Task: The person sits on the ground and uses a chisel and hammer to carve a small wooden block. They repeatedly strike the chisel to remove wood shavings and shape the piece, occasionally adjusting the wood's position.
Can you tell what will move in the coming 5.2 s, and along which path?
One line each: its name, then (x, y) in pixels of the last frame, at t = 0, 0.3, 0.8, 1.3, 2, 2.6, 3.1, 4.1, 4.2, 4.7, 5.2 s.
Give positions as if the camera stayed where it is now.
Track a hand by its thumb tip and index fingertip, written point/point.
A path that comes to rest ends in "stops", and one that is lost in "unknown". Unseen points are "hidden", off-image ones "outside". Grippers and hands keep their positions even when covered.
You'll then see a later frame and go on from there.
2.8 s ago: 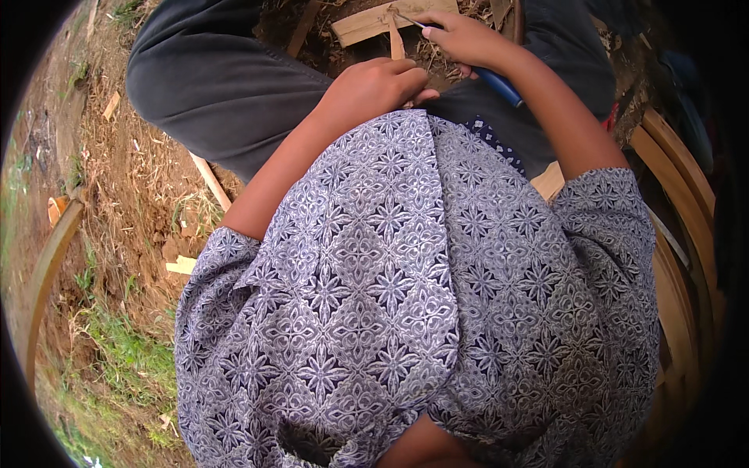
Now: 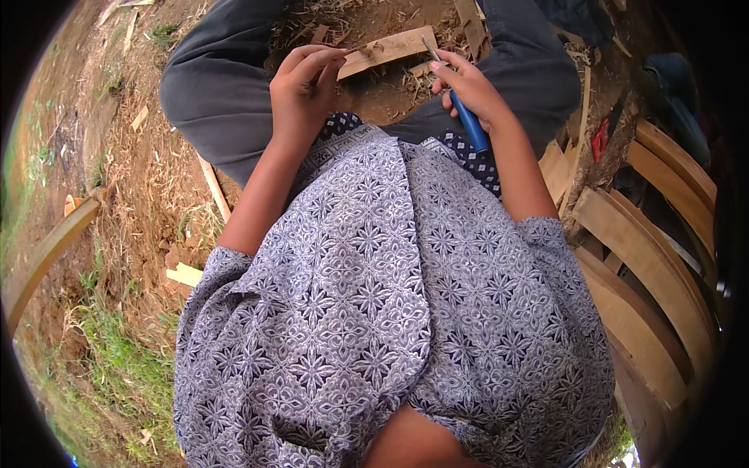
small thin wooden strip: (343, 54) (332, 52) (359, 76) (369, 83) (384, 91) (385, 94) (385, 90) stops
left hand: (335, 61)/(342, 50) (329, 54)/(336, 38) (356, 109)/(365, 91) (367, 116)/(370, 107) (390, 134)/(391, 127) (394, 133)/(391, 124) (424, 141)/(406, 127) (433, 150)/(415, 132) (433, 148)/(415, 132) (432, 146)/(416, 132) (431, 142)/(414, 130)
right hand: (432, 64)/(435, 53) (428, 64)/(431, 55) (431, 68)/(431, 57) (431, 80)/(427, 72) (420, 86)/(415, 81) (411, 79)/(408, 71) (415, 82)/(409, 75) (425, 86)/(418, 79) (425, 87)/(418, 80) (420, 86)/(414, 78) (408, 76)/(404, 71)

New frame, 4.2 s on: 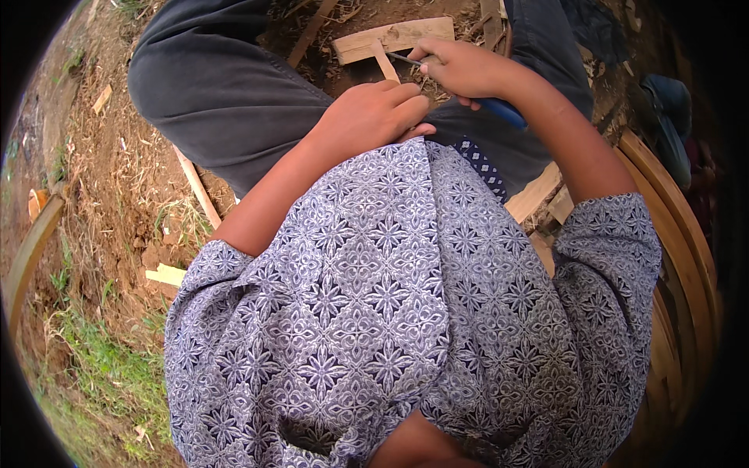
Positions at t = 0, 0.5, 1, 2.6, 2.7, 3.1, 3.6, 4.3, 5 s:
blue-handled chisel: (459, 89) (458, 87) (439, 71) (404, 68) (406, 64) (406, 65) (412, 59) (442, 72) (450, 64)
small thin wooden strip: (387, 70) (387, 69) (387, 67) (378, 56) (380, 53) (388, 51) (379, 46) (364, 51) (370, 53)
right hand: (423, 66)/(414, 57) (419, 65)/(411, 55) (402, 53)/(398, 46) (371, 45)/(377, 35) (376, 45)/(382, 35) (373, 40)/(378, 30) (394, 27)/(392, 32) (408, 49)/(404, 42) (411, 51)/(405, 46)

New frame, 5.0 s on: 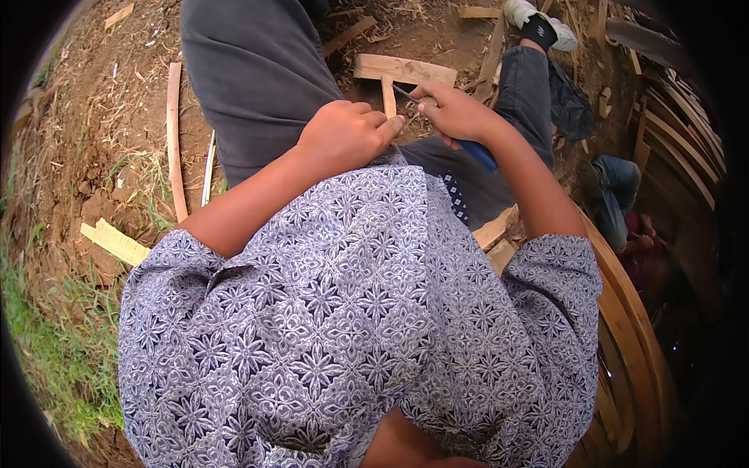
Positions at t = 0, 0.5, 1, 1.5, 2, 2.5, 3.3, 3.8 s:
blue-handled chisel: (447, 128) (446, 130) (439, 135) (434, 141) (433, 140) (428, 137) (446, 132) (431, 126)
small thin wooden strip: (390, 101) (391, 104) (393, 106) (393, 108) (392, 106) (396, 109) stops
left hand: (381, 135)/(398, 120) (381, 138)/(398, 123) (382, 140)/(399, 125) (383, 143)/(401, 128) (382, 141)/(399, 128) (383, 146)/(403, 130) (397, 132)/(411, 122) (399, 131)/(412, 122)

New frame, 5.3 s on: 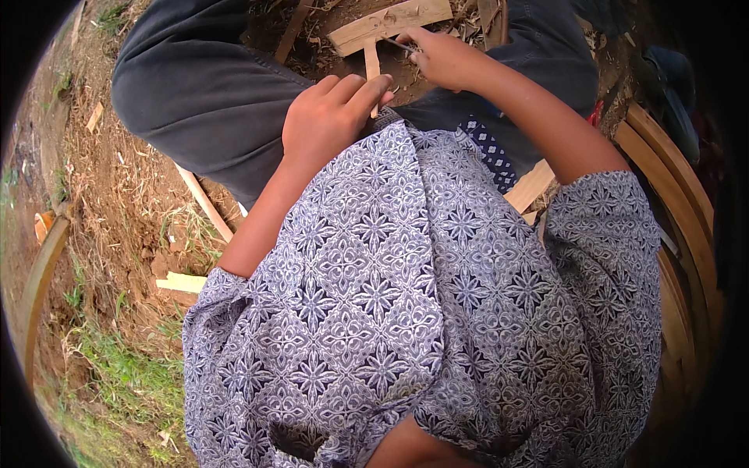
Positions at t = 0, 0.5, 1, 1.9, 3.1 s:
blue-handled chisel: (446, 73) (439, 72) (450, 63) (433, 53) (440, 52)
small thin wooden strip: (373, 74) (375, 76) (369, 65) (382, 45) (395, 51)
left hand: (383, 96)/(387, 81) (387, 99)/(386, 84) (376, 95)/(383, 79) (380, 65)/(387, 54) (400, 69)/(407, 57)
right hand: (413, 54)/(404, 43) (406, 56)/(397, 47) (413, 40)/(403, 26) (415, 40)/(401, 30) (421, 47)/(415, 41)

